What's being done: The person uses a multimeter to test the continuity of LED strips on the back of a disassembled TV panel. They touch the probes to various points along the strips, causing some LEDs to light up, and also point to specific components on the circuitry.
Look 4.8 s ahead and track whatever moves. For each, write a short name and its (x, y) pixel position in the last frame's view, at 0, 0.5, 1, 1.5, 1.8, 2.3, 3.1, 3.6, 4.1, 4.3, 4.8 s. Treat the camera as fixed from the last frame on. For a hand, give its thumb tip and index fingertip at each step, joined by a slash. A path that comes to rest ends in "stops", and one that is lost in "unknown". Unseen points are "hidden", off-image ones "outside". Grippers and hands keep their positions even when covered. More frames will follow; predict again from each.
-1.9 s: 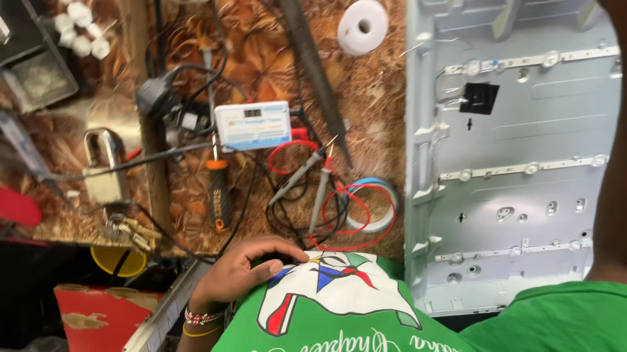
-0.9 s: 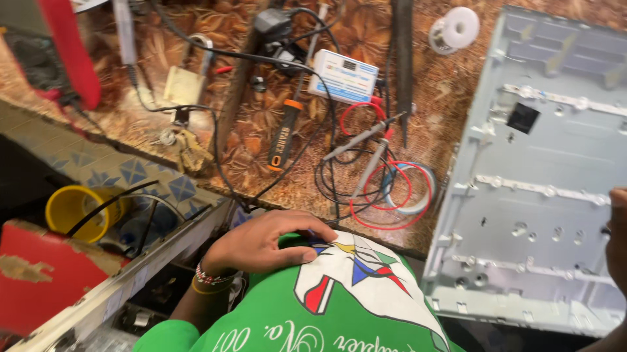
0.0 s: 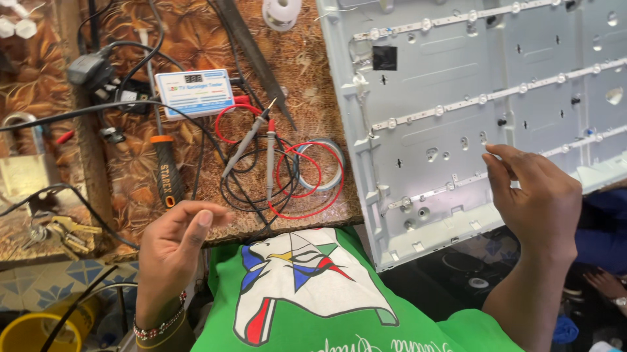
grey test probe with red tip and red lead: (270, 160) (270, 160) (270, 160) (270, 160) (269, 157) (336, 148) (335, 148) (332, 156) (343, 146) (356, 123) (430, 93)
grey test probe with black tip and black lead: (245, 143) (245, 143) (245, 143) (245, 143) (246, 142) (237, 156) (299, 177) (300, 190) (264, 188) (250, 179) (243, 168)
left hand: (207, 212)/(223, 213) (191, 208)/(207, 209) (189, 198)/(200, 193) (244, 161)/(239, 143) (241, 154)/(235, 129) (238, 172)/(245, 146) (287, 187)/(299, 186) (290, 167)/(305, 145) (292, 157)/(301, 137) (278, 151)/(281, 128) (270, 141)/(269, 123)
right hand: (491, 154)/(490, 152) (424, 169)/(426, 157) (445, 154)/(444, 148) (318, 172)/(303, 164) (281, 174)/(261, 167) (312, 178)/(289, 163) (307, 177)/(300, 160) (305, 180)/(300, 168) (312, 195)/(304, 155) (358, 200)/(345, 126) (407, 100)/(404, 89)

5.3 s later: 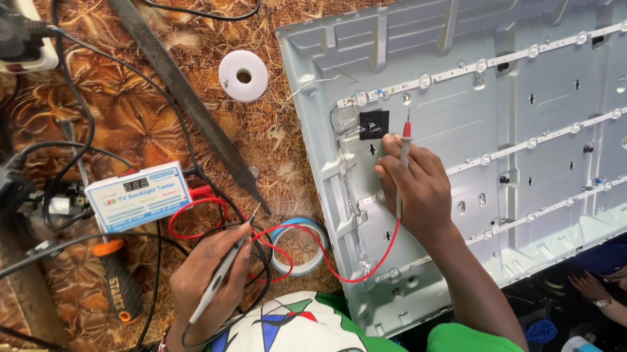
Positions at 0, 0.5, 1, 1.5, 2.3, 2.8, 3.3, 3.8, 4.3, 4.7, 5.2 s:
grey test probe with black tip and black lead: (219, 275) (227, 260) (225, 258) (135, 266) (115, 201) (120, 198) (122, 203) (123, 204) (112, 277) (178, 274) (277, 180)
left hand: (247, 247)/(246, 229) (245, 239)/(242, 228) (243, 239)/(243, 227) (181, 241)/(159, 256) (114, 222)/(127, 199) (140, 214)/(133, 195) (126, 210)/(134, 200) (155, 225)/(129, 202) (150, 237)/(127, 168) (211, 254)/(213, 195) (308, 165)/(312, 143)

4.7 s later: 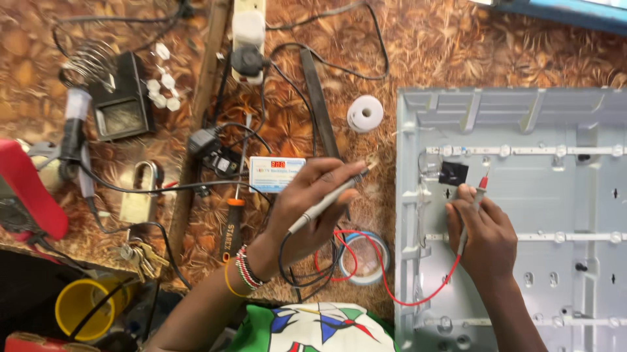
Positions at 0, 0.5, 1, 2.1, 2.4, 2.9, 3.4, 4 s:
grey test probe with red tip and red lead: (472, 212) (483, 211) (487, 211) (487, 210) (561, 202) (554, 187) (545, 185) (539, 182)
grey test probe with black tip and black lead: (325, 202) (389, 175) (412, 151) (416, 136) stops
left hand: (349, 196)/(359, 163) (414, 171)/(420, 157) (434, 153)/(434, 144) (437, 140)/(434, 139) stops
right hand: (453, 205)/(453, 207) (457, 209)/(459, 205) (461, 211)/(464, 205) (460, 207)/(465, 201) (611, 215)/(536, 175) (554, 173)/(532, 176) (543, 171)/(529, 174) (532, 168)/(526, 173)

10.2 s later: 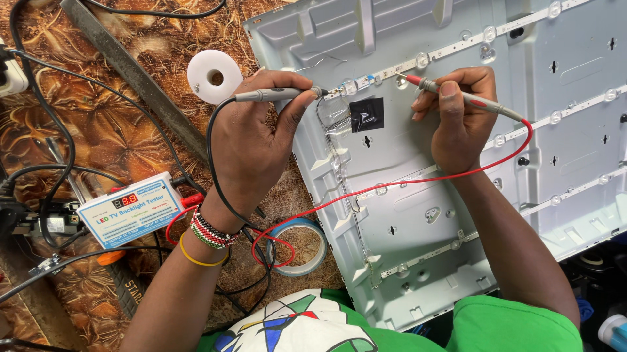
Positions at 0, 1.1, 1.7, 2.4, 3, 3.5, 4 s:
grey test probe with red tip and red lead: (462, 97) (462, 98) (474, 92) (524, 76) (522, 77) (527, 78) (533, 77)
grey test probe with black tip and black lead: (277, 95) (280, 93) (277, 93) (359, 75) stops
left hand: (308, 93)/(304, 88) (312, 92)/(308, 89) (310, 90)/(307, 87) (387, 76)/(384, 69) stops
right hand: (449, 83)/(445, 85) (449, 83)/(445, 85) (462, 78)/(456, 82) (518, 63)/(506, 66) (515, 63)/(504, 66) (520, 61)/(510, 64) (534, 61)/(521, 64)

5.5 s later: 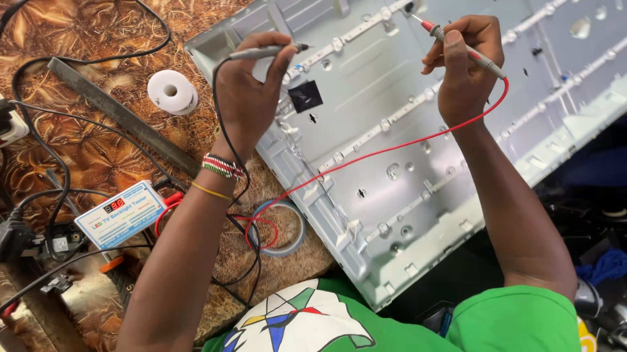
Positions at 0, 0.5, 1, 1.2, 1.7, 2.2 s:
grey test probe with red tip and red lead: (462, 48) (569, 173) outside outside outside outside
grey test probe with black tip and black lead: (265, 52) (299, 45) (341, 36) (360, 32) (352, 38) (347, 48)
left hand: (291, 47)/(288, 43) (269, 34)/(218, 78) unknown
right hand: (455, 33)/(450, 33) (566, 147)/(569, 137) outside outside outside outside

